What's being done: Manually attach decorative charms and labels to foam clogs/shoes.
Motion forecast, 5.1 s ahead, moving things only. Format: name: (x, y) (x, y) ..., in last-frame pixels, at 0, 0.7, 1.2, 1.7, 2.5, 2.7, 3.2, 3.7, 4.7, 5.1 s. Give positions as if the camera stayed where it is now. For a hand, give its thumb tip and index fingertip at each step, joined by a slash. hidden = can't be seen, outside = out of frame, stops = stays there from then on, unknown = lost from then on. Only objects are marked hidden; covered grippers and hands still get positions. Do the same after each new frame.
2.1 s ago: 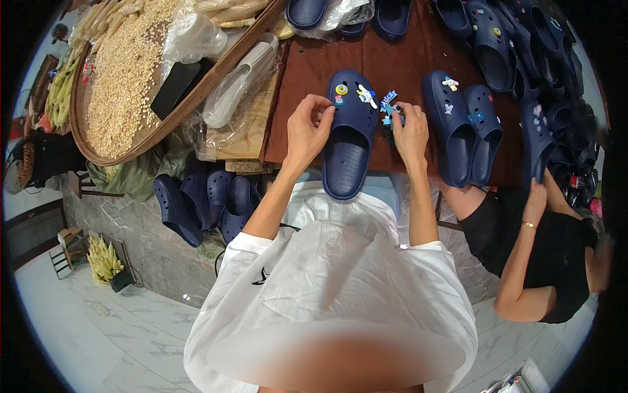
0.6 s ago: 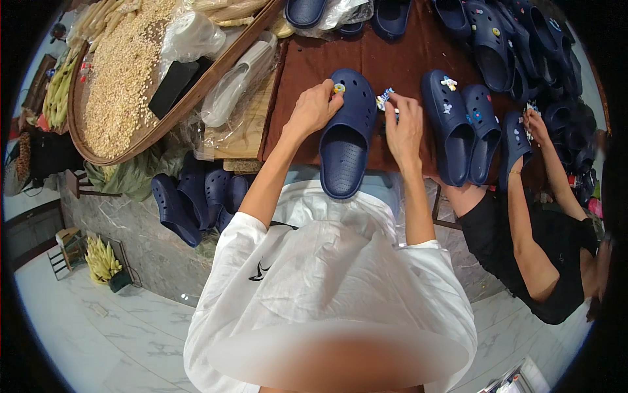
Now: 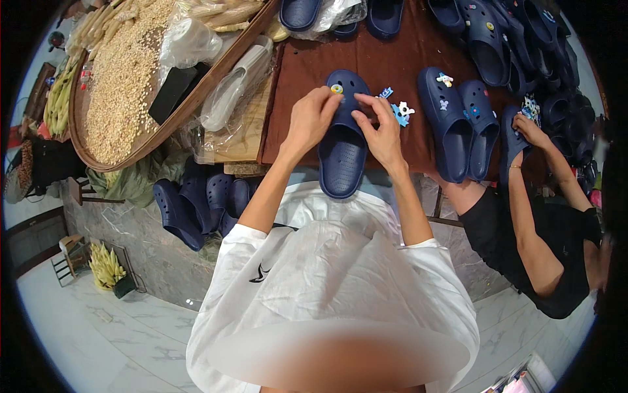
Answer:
navy foam clog: (344, 133) (346, 133) (345, 132) (343, 134) (347, 124) (338, 120) (247, 133) (229, 225) (241, 179) (238, 179)
round yellow charm: (337, 89) (336, 89) hidden hidden (311, 99) stops
left hand: (340, 97)/(333, 98) (349, 92)/(324, 86) (346, 83)/(332, 85) (305, 96)/(303, 100) (343, 137)/(322, 110) (338, 142)/(315, 111) (227, 165)/(215, 145) (219, 244)/(213, 231) (251, 193)/(236, 187) (248, 195)/(231, 190)
right hand: (355, 113)/(357, 100) (388, 108)/(392, 100) (351, 128)/(356, 113) (357, 128)/(358, 111) (377, 121)/(376, 103) (368, 124)/(367, 105) (329, 145)/(320, 134) (340, 147)/(334, 141) (352, 154)/(346, 148) (350, 156)/(347, 150)

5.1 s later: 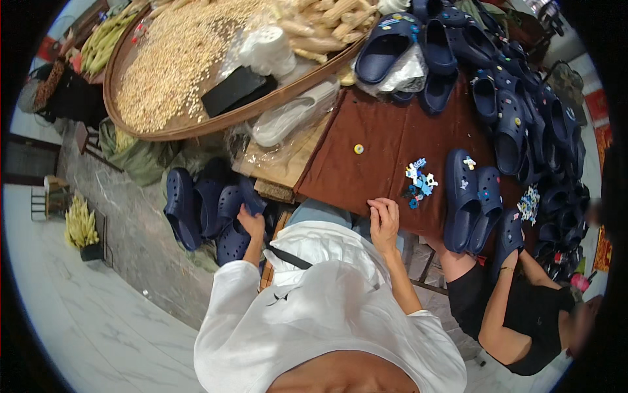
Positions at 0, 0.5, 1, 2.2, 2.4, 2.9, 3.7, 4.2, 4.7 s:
navy clog with green label: (386, 48) (386, 48) (386, 48) (378, 139) (365, 165) (375, 167) (372, 174) (372, 174) (366, 175)
blue flower charm: hidden hidden (411, 28) (412, 118) (394, 142) (395, 148) stops
blue Alice name charm: hidden hidden (385, 22) (379, 109) (364, 136) (367, 147) stops
fried egg charm: hidden hidden hidden (367, 121) (353, 148) (360, 155) stops
yellow ring charm: hidden hidden (395, 16) (395, 99) (377, 126) (375, 136) stops
left hand: (256, 214)/(241, 204) (287, 156)/(294, 143) (345, 114)/(344, 108) (325, 185)/(318, 176) (319, 212)/(312, 205) (337, 168)/(332, 150) (348, 176)/(359, 162) (348, 176)/(359, 161) (343, 165)/(341, 152)
right hand: (374, 208)/(373, 202) (363, 166)/(366, 155) (387, 170)/(389, 159) (371, 189)/(374, 181) (375, 189)/(376, 181) (384, 163)/(387, 163) (386, 161)/(388, 166) (390, 159)/(391, 166) (404, 174)/(410, 167)

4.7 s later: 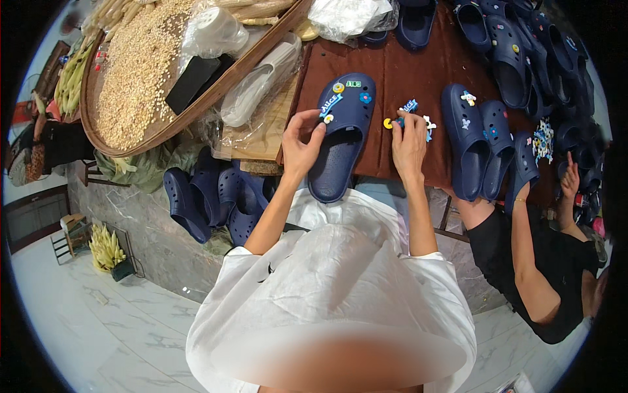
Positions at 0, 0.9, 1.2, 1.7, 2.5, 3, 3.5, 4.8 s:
navy clog with green label: (341, 135) (340, 135) (340, 135) (336, 138) (336, 140) (336, 141) (335, 140) (313, 148)
blue flower charm: (365, 97) (365, 97) (365, 97) (365, 97) (376, 107) (381, 111) hidden hidden
blue Alice name charm: (330, 104) (330, 104) (330, 104) (330, 104) (330, 104) (330, 104) (330, 104) (338, 132)
fried egg charm: (329, 119) (331, 115) (334, 119) (324, 126) (324, 126) (324, 126) (324, 126) (334, 150)
left hand: (323, 126)/(319, 113) (328, 114)/(327, 114) (328, 119)/(330, 116) (314, 127)/(317, 120) (329, 109)/(316, 101) (328, 109)/(317, 102) (306, 132)/(306, 121) (318, 142)/(320, 133)
right hand: (396, 122)/(401, 114) (356, 136)/(365, 120) (358, 139)/(368, 123) (361, 141)/(365, 130) (360, 101)/(367, 101) (385, 106)/(386, 109) (399, 116)/(401, 111) (338, 138)/(345, 125)

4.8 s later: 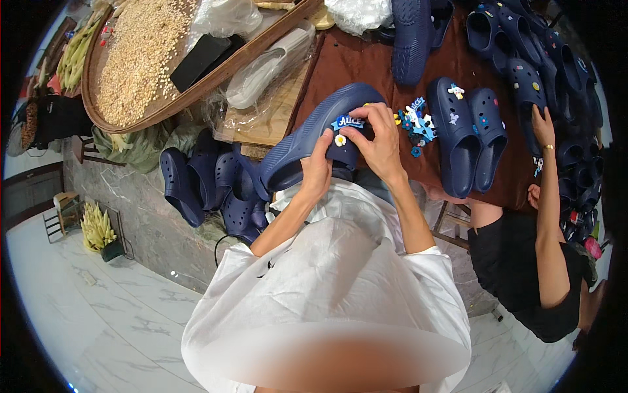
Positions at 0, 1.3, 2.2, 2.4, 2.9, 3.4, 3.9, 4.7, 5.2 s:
navy clog with green label: (322, 136) (324, 131) (327, 132) (328, 132) (327, 127) (332, 130) (328, 133) (334, 141) (334, 139)
blue Alice name charm: (348, 123) (399, 120) (399, 120) (399, 120) (399, 120) hidden hidden hidden hidden
fried egg charm: (341, 140) (346, 138) hidden hidden (376, 127) hidden hidden hidden hidden
yellow ring charm: hidden (371, 108) (377, 109) (377, 109) (370, 101) (352, 95) (357, 100) (396, 111) (413, 93)
left hand: (324, 131)/(326, 122) (327, 136)/(332, 132) (341, 141)/(341, 134) (341, 141)/(341, 135) (333, 132)/(333, 125) (319, 132)/(321, 129) (332, 135)/(335, 125) (319, 129)/(334, 121) (337, 140)/(342, 123)
right hand: (346, 129)/(354, 116) (336, 145)/(356, 138) (354, 136)/(360, 142) (354, 137)/(360, 141) (382, 127)/(378, 128) (400, 111)/(403, 105) (352, 105)/(363, 97) (389, 112)/(402, 113) (358, 111)/(371, 94)

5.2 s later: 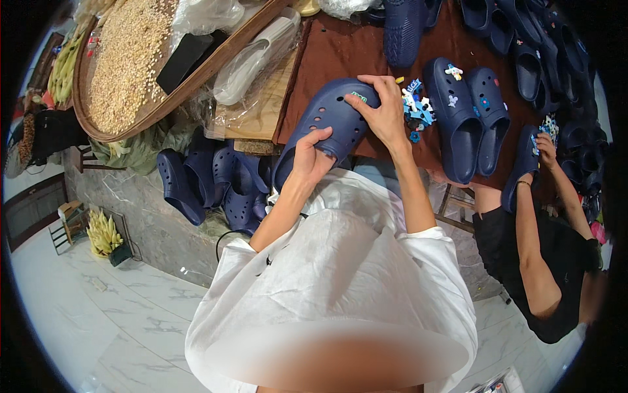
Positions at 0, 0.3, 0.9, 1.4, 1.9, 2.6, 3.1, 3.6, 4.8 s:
left hand: (330, 129)/(335, 111) (329, 125)/(334, 108) (329, 125)/(335, 111) (329, 123)/(336, 110) (324, 124)/(337, 105) (315, 126)/(337, 106) (323, 155)/(334, 130) unknown
right hand: (349, 98)/(362, 78) (351, 90)/(356, 79) (354, 91)/(358, 85) (355, 90)/(357, 82) (356, 103)/(359, 85) (359, 101)/(364, 96) (369, 102)/(374, 101) (363, 103)/(370, 101) (353, 109)/(371, 98)

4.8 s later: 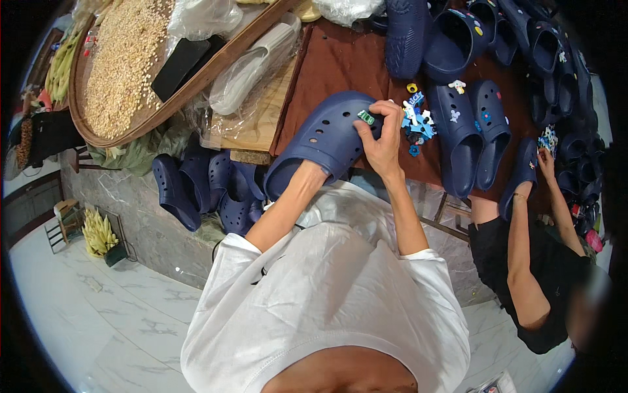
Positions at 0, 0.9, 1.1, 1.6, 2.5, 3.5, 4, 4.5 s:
navy clog with green label: (325, 142) (326, 142) (327, 143) (322, 142) (319, 144) (301, 108) (301, 110) (293, 101)
navy clog with pink charm: (407, 35) (407, 35) (407, 35) (407, 35) (407, 35) (407, 18) (396, 15) (384, 84)
left hand: (353, 129)/(360, 122) (355, 135)/(362, 126) (359, 143)/(363, 130) (359, 127)/(365, 115) (327, 150)/(333, 139) (297, 113)/(301, 107) (306, 110)/(306, 108) (300, 96)/(298, 101)
right hand: (354, 123)/(373, 111) (355, 127)/(366, 123) (359, 130)/(370, 128) (363, 119)/(371, 105) (363, 111)/(363, 100) (400, 87)/(421, 73) (377, 77)/(389, 67) (340, 144)/(351, 131)

